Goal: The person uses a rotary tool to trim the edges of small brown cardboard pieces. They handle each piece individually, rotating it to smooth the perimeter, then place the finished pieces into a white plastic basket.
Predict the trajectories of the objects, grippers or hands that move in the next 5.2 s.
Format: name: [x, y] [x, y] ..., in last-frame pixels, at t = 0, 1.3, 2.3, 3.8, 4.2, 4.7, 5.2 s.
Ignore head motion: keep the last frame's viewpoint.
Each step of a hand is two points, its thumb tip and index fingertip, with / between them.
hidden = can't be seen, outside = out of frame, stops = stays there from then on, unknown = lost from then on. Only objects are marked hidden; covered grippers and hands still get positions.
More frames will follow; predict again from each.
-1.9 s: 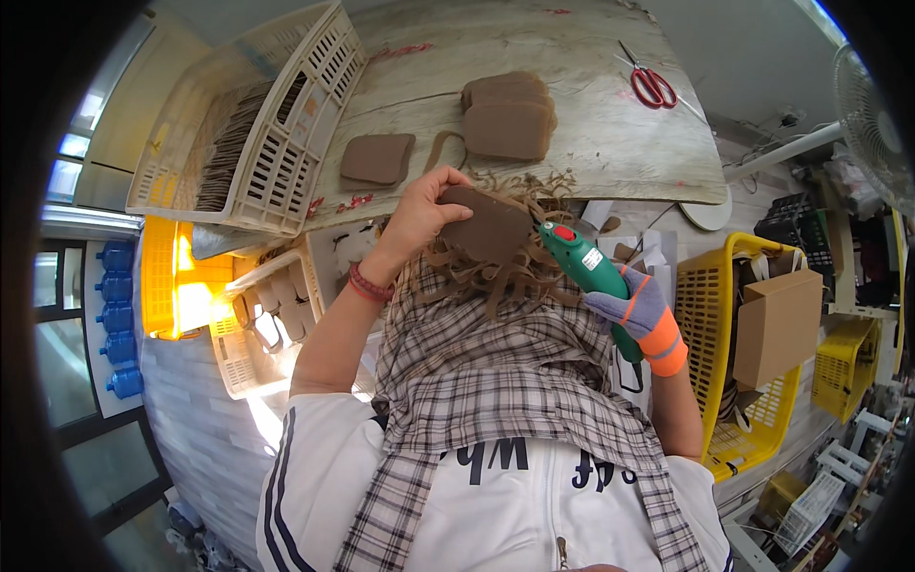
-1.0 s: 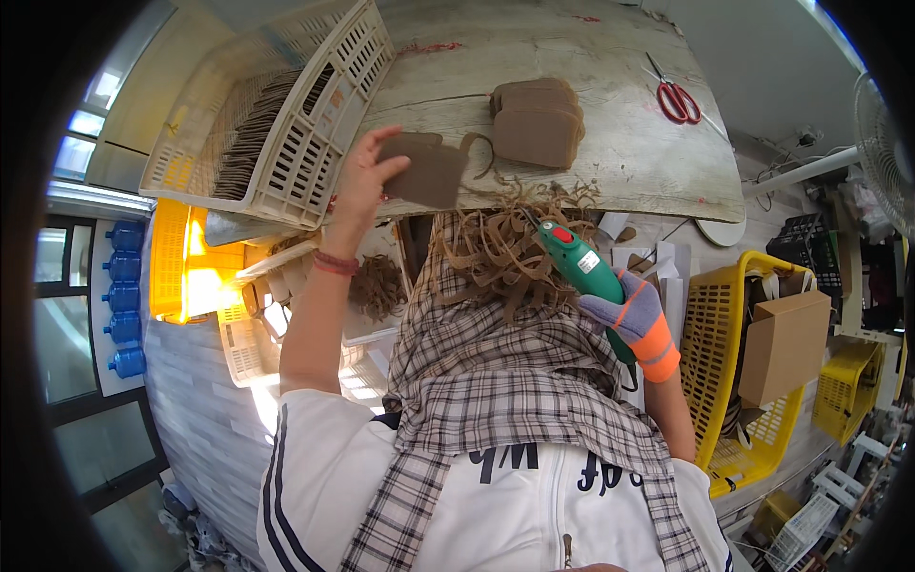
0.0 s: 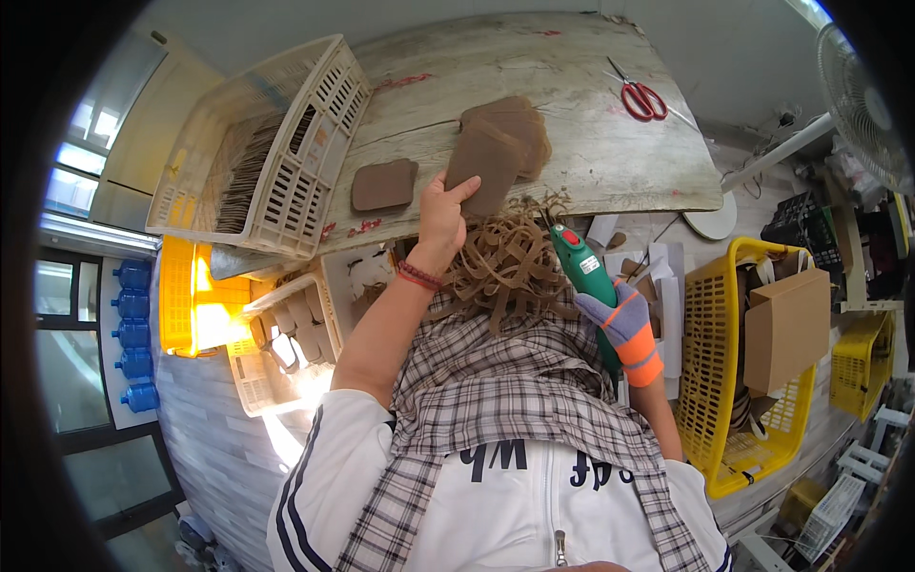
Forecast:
green electric cutter: [586, 273] [630, 253] [592, 278] [577, 278] [580, 283] [586, 265] [599, 250]
brown cardboard piece: [482, 170] [542, 194] [491, 237] [387, 187] stops
brown cardboard piece: [526, 143] [526, 143] [526, 143] [526, 143] [526, 143] [471, 151] [509, 154]
left hand: [480, 178]/[467, 158] [529, 214]/[531, 183] [480, 226]/[478, 209] [379, 169]/[373, 143] [486, 148]/[493, 117] [478, 167]/[463, 157] [527, 170]/[513, 156]
right hand: [578, 300]/[590, 290] [623, 283]/[631, 273] [590, 308]/[599, 296] [572, 305]/[582, 288] [575, 312]/[588, 299] [577, 291]/[588, 284] [585, 276]/[595, 270]

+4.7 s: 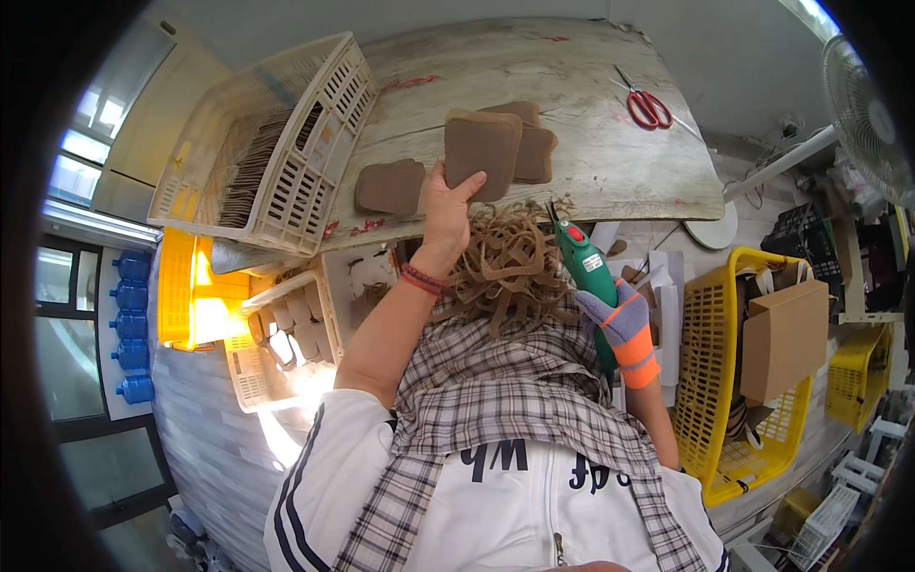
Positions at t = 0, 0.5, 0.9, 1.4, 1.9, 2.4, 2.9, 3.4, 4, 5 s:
green electric cutter: [588, 270] [601, 256] [617, 246] [629, 273] [604, 275] [595, 284] [584, 287] [579, 274] [555, 274] [590, 282]
brown cardboard piece: [480, 154] [522, 156] [548, 188] [536, 205] [530, 243] [494, 229] [502, 250] [484, 252] [478, 254] [385, 188]
brown cardboard piece: [530, 154] [530, 154] [530, 154] [530, 154] [530, 154] [530, 154] [530, 154] [530, 154] [530, 154] [512, 156]
left hand: [483, 170]/[468, 160] [532, 175]/[519, 161] [554, 208]/[548, 187] [524, 226]/[530, 192] [513, 256]/[528, 225] [486, 219]/[484, 205] [505, 240]/[507, 227] [482, 239]/[486, 226] [482, 238]/[485, 231] [494, 180]/[485, 156]
right hand: [578, 296]/[589, 289] [587, 282]/[597, 276] [603, 270]/[611, 264] [622, 305]/[630, 289] [595, 307]/[608, 288] [591, 315]/[603, 301] [580, 320]/[594, 298] [572, 303]/[586, 282] [551, 307]/[567, 283] [581, 308]/[596, 302]

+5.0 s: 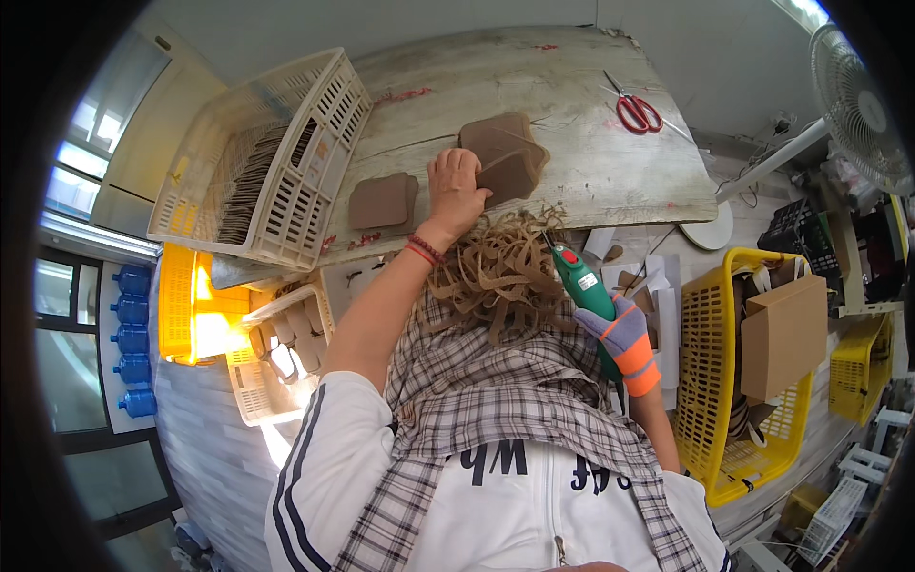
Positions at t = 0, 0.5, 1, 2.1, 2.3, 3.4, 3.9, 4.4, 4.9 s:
green electric cutter: [585, 289] [587, 261] [598, 256] [593, 278] [596, 285] [561, 291] [579, 285] [583, 297] [588, 263]
brown cardboard piece: [503, 167] [490, 164] [522, 192] [521, 263] [501, 252] [494, 288] [383, 202] stops
left hand: [486, 192]/[477, 168] [499, 177]/[492, 162] [533, 211]/[523, 188] [511, 275]/[524, 244] [490, 249]/[488, 230] [501, 272]/[503, 260] [361, 184]/[352, 163] [481, 178]/[488, 156] [502, 182]/[496, 167]
right hand: [577, 315]/[591, 308] [577, 287]/[587, 281] [585, 282]/[595, 271] [587, 312]/[599, 293] [591, 317]/[601, 298] [559, 326]/[573, 305] [574, 311]/[586, 300] [576, 323]/[588, 308] [580, 288]/[588, 283]

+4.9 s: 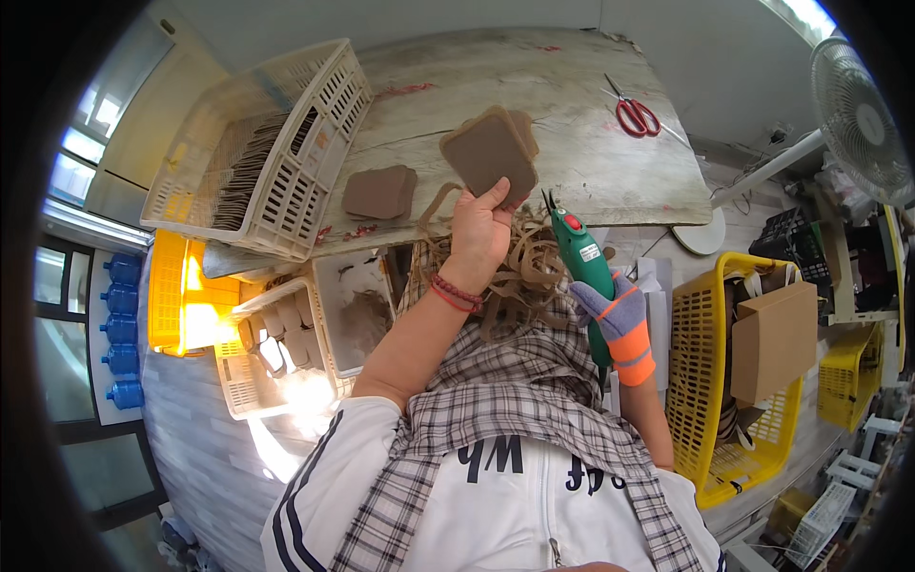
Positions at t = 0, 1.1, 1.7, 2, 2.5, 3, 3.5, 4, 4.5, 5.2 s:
green electric cutter: [583, 260] [616, 272] [585, 281] [584, 286] [584, 286] [581, 296] [562, 300] [568, 282] stops
brown cardboard piece: [489, 160] [529, 220] [517, 260] [497, 255] [484, 247] [480, 250] [488, 272] [409, 208] [370, 192] [370, 192]
stack of brown cardboard pieces: [518, 129] [518, 129] [518, 129] [518, 129] [518, 129] [518, 129] [518, 129] [518, 129] [518, 129] [490, 154]
left hand: [501, 177]/[496, 162] [521, 242]/[528, 216] [500, 275]/[516, 246] [481, 257]/[486, 239] [477, 241]/[473, 228] [471, 234]/[469, 224] [491, 257]/[489, 249] [396, 192]/[400, 183] [476, 132]/[478, 103] [481, 173]/[462, 149]
right hand: [575, 285]/[583, 280] [607, 301]/[615, 290] [577, 312]/[592, 294] [580, 318]/[592, 306] [581, 317]/[591, 306] [580, 328]/[590, 311] [561, 334]/[575, 310] [561, 311]/[571, 296] [571, 311]/[581, 300] [566, 314]/[578, 304]

